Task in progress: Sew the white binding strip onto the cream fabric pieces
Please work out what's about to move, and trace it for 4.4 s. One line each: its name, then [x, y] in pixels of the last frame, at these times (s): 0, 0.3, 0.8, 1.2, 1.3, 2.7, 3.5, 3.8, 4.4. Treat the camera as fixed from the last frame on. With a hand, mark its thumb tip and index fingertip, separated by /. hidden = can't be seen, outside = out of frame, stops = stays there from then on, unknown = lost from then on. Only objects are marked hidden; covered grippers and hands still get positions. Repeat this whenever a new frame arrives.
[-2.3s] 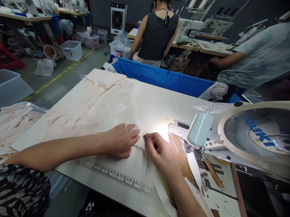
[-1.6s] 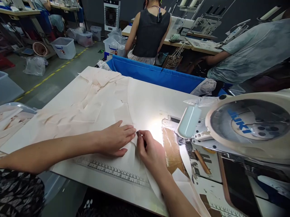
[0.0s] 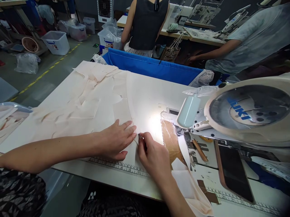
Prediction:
small flat metal creasing tool: [140, 137] [144, 143] [142, 141] [148, 154] [148, 155] [153, 162] [145, 141] stops
cream fabric pieces joined by white binding strip: [128, 118] [129, 119] [128, 121] [129, 122] [128, 122] [132, 127] [133, 125] [133, 125] [133, 121]
left hand: [127, 152]/[135, 134] [128, 154]/[135, 136] [128, 159]/[137, 142] [127, 160]/[137, 143] [127, 160]/[137, 143] [129, 165]/[141, 150] [133, 154]/[141, 143] [134, 154]/[141, 143] [133, 149]/[140, 139]
right hand: [143, 140]/[140, 141] [147, 145]/[144, 145] [145, 144]/[141, 143] [150, 157]/[147, 158] [152, 158]/[149, 160] [157, 166]/[150, 160] [149, 144]/[144, 141] stops

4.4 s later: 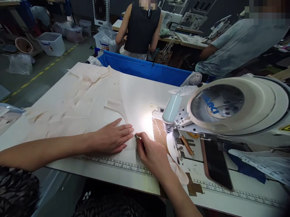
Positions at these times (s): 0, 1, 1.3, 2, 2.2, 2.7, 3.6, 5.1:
small flat metal creasing tool: [137, 136] [139, 138] [137, 132] [141, 140] [140, 138] [137, 134] [136, 128] [137, 126]
cream fabric pieces joined by white binding strip: [126, 119] [128, 119] [127, 119] [127, 119] [127, 118] [126, 117] [124, 113] [124, 114]
left hand: [125, 145]/[132, 136] [127, 146]/[133, 136] [127, 146]/[134, 136] [126, 144]/[133, 135] [127, 144]/[133, 134] [125, 145]/[133, 134] [126, 137]/[132, 128] [127, 141]/[133, 129]
right hand: [139, 139]/[137, 138] [142, 141]/[139, 142] [140, 134]/[137, 133] [144, 141]/[141, 142] [143, 141]/[141, 141] [142, 136]/[138, 135] [140, 131]/[137, 132] [141, 128]/[138, 129]

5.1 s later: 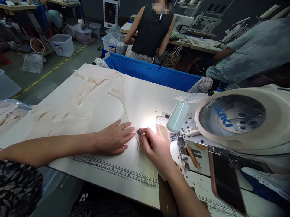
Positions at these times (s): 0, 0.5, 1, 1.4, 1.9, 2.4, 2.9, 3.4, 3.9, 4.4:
left hand: [127, 146]/[134, 134] [127, 146]/[134, 134] [128, 146]/[135, 136] [128, 146]/[135, 136] [127, 147]/[135, 136] [128, 146]/[136, 136] [129, 140]/[134, 131] [129, 140]/[134, 131] [129, 141]/[134, 131] [129, 144]/[135, 133]
right hand: [143, 134]/[140, 135] [142, 135]/[139, 138] [147, 136]/[142, 134] [141, 134]/[138, 134] [146, 136]/[142, 137] [144, 140]/[141, 140] [146, 140]/[143, 143] [140, 130]/[137, 130] [140, 130]/[137, 131] [145, 133]/[143, 135]

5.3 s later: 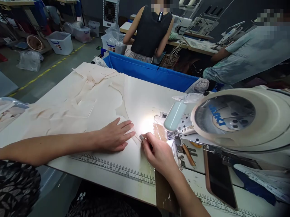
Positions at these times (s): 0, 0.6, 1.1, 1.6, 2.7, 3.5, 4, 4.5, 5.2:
small flat metal creasing tool: [142, 137] [141, 134] [145, 142] [145, 140] [143, 131] [141, 132] [141, 133] [145, 135] [142, 133]
left hand: [128, 142]/[134, 132] [129, 144]/[137, 136] [130, 147]/[139, 140] [130, 149]/[141, 141] [130, 141]/[137, 133] [130, 144]/[138, 136] stops
right hand: [144, 140]/[147, 146] [144, 136]/[141, 137] [147, 144]/[146, 148] [149, 144]/[145, 142] [146, 134]/[143, 137] [143, 135]/[145, 140] [144, 134]/[141, 136] [150, 136]/[147, 140] [145, 135]/[142, 137]

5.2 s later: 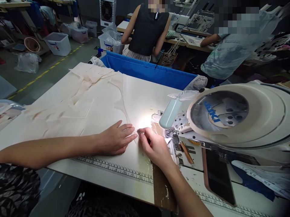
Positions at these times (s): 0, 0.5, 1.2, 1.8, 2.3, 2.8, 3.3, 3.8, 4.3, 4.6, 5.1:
small flat metal creasing tool: [139, 132] [143, 131] [140, 135] [142, 136] [139, 131] [139, 132] [141, 131] [142, 134] [146, 140] [139, 131] [139, 130]
right hand: [142, 134]/[139, 136] [147, 133]/[145, 137] [144, 137]/[140, 136] [146, 140]/[146, 144] [143, 132]/[140, 135] [142, 134]/[141, 139] [146, 132]/[142, 133] [145, 136]/[141, 136] [148, 142]/[148, 146] [142, 134]/[141, 138] [142, 132]/[139, 134]

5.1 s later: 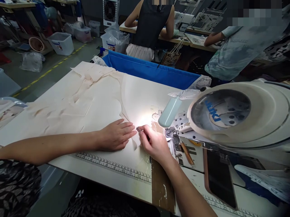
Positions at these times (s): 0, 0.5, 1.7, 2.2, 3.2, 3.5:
small flat metal creasing tool: [139, 129] [142, 134] [146, 137] [143, 131] [146, 135] [145, 132]
right hand: [142, 131]/[139, 133] [145, 137]/[146, 143] [149, 138]/[146, 142] [148, 132]/[143, 132] [150, 136]/[146, 138] [150, 134]/[144, 131]

